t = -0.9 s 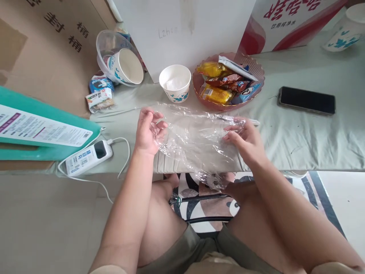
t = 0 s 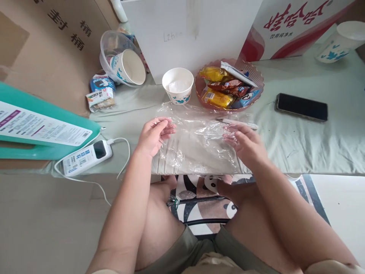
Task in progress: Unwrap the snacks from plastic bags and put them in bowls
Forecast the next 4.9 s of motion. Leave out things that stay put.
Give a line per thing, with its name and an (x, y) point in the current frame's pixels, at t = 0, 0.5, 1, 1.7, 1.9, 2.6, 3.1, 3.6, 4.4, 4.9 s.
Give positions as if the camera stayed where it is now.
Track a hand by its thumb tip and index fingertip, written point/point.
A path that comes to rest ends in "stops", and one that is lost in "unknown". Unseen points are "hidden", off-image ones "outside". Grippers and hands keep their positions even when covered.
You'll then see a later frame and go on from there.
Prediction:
clear plastic wrap sheet: (201, 139) (203, 137) (204, 143) (206, 144) (203, 141) (201, 144) (209, 139) (203, 142) (207, 138) (210, 151)
left hand: (171, 120)/(169, 122) (172, 128)/(165, 118) (165, 126)/(167, 128) (176, 129)/(167, 122) (170, 123)/(161, 119) (175, 120)/(180, 122) (202, 145)/(186, 118) (191, 146)/(197, 142) (201, 139)/(197, 135) (189, 133)/(190, 145)
right hand: (234, 130)/(232, 127) (247, 130)/(264, 113) (248, 129)/(245, 129) (244, 128)/(246, 123) (241, 137)/(242, 127) (209, 145)/(213, 147) (221, 133)/(230, 119) (214, 145)/(210, 139) (215, 139)/(215, 145) (234, 137)/(224, 147)

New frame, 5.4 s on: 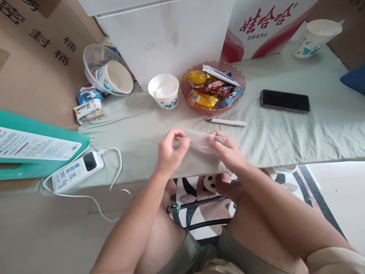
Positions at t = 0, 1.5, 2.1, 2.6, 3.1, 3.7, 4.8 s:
clear plastic wrap sheet: (89, 112) (89, 112) (93, 121) (185, 130) (191, 129) (181, 124) (155, 119)
orange pastry snack packet: (92, 116) (92, 116) (93, 124) (186, 138) (190, 134) (183, 128) (158, 123)
flat white snack packet: (88, 108) (88, 108) (92, 118) (183, 121) (191, 122) (178, 118) (154, 114)
white utility knife: (227, 122) (227, 122) (227, 122) (227, 122) (227, 122) (220, 131) (197, 143)
left hand: (188, 138)/(184, 136) (136, 127)/(131, 136) (128, 134)/(124, 143) (141, 122)/(141, 139) (195, 134)/(182, 115) (185, 129)/(176, 125) (156, 123)/(142, 122)
right hand: (206, 142)/(211, 145) (90, 97)/(92, 96) (106, 125)/(93, 117) (189, 136)/(183, 131) (201, 138)/(197, 135) (220, 138)/(220, 138) (194, 145)/(198, 156)

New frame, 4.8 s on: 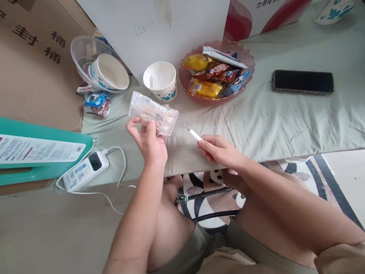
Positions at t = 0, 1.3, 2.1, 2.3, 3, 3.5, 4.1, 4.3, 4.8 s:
clear plastic wrap sheet: (153, 115) (183, 127) (191, 131) (192, 136) (201, 157) (195, 161) (189, 154) (192, 159) (185, 143)
orange pastry snack packet: (157, 119) (199, 128) (197, 131) (198, 134) (204, 155) (201, 150) (202, 145) (199, 142) (194, 135)
flat white snack packet: (152, 110) (186, 127) (186, 129) (186, 137) (196, 168) (196, 169) (194, 162) (197, 161) (190, 154)
white utility knife: (200, 139) (236, 123) stops
left hand: (154, 119)/(140, 119) (161, 125)/(159, 127) (166, 134)/(167, 136) (166, 145)/(165, 148) (182, 188)/(179, 191) (193, 153)/(184, 152) (179, 135)/(172, 134) (188, 158)/(175, 160) (163, 136)/(163, 139)
right hand: (197, 141)/(201, 152) (217, 126)/(218, 128) (215, 131)/(210, 129) (220, 136)/(215, 137) (223, 151)/(222, 157) (214, 144)/(213, 148) (205, 154)/(198, 136) (209, 162)/(195, 136) (213, 158)/(194, 138)

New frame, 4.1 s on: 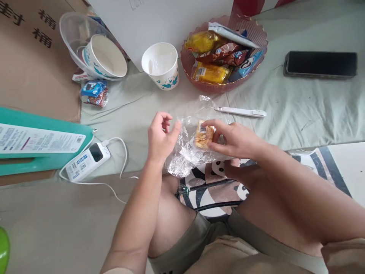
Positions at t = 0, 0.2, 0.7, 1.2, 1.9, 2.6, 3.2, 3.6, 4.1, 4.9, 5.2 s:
clear plastic wrap sheet: (191, 145) (194, 149) (187, 133) (187, 140) (174, 127) (181, 127) (178, 125) (160, 151) (159, 127) (201, 126) (198, 113)
orange pastry snack packet: (205, 135) (201, 132) (196, 125) (194, 126) (217, 108) (222, 64) (239, 20) (245, 20) stops
flat white snack packet: (197, 153) (200, 152) (193, 144) (193, 145) (206, 126) (210, 71) (222, 68) stops
left hand: (180, 125)/(173, 123) (191, 149)/(176, 150) (163, 126)/(163, 130) (177, 138)/(170, 147) (160, 122)/(157, 136) (151, 119)/(151, 126) (151, 120)/(151, 126) (136, 125)/(141, 143) (131, 129)/(131, 134) (169, 121)/(170, 129) (152, 118)/(159, 126)
right hand: (208, 145)/(200, 126) (211, 153)/(198, 126) (216, 149)/(197, 128) (205, 138)/(200, 123) (212, 119)/(209, 103) (228, 79)/(219, 60) (240, 36)/(246, 13) (240, 93)/(230, 81) (181, 133)/(186, 124) (234, 101)/(230, 116) (246, 100)/(254, 82)

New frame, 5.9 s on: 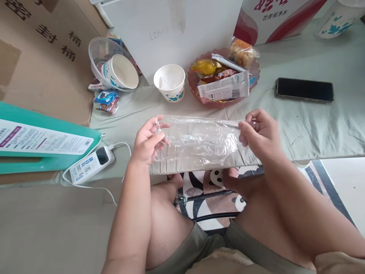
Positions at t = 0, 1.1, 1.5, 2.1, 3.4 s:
clear plastic wrap sheet: (197, 141) (205, 134) (205, 134) (199, 151) (209, 123)
left hand: (166, 135)/(163, 119) (200, 136)/(199, 136) (196, 137)/(195, 131) (192, 135)/(188, 138) (173, 127)/(165, 124)
right hand: (237, 123)/(243, 126) (213, 129)/(215, 129) (220, 124)/(215, 122) (215, 134)/(216, 134) (218, 130)/(224, 130)

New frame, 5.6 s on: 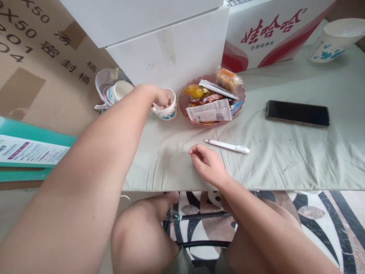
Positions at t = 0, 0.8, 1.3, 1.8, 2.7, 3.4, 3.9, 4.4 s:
white utility knife: (228, 146) (228, 146) hidden hidden (224, 144) (203, 159) (203, 149) (209, 153)
plastic-wrapped blue and red snack bundle: (109, 123) (109, 123) (108, 119) (149, 145) (180, 144) (177, 149) (182, 150) (183, 153)
left hand: (169, 98)/(167, 94) (174, 160)/(171, 165) unknown
right hand: (192, 158)/(189, 157) (178, 154)/(182, 153) (111, 136)/(100, 130) (138, 157)/(118, 141) (223, 149)/(223, 142) (203, 160)/(198, 154) (200, 158)/(201, 160) (197, 161)/(203, 156)

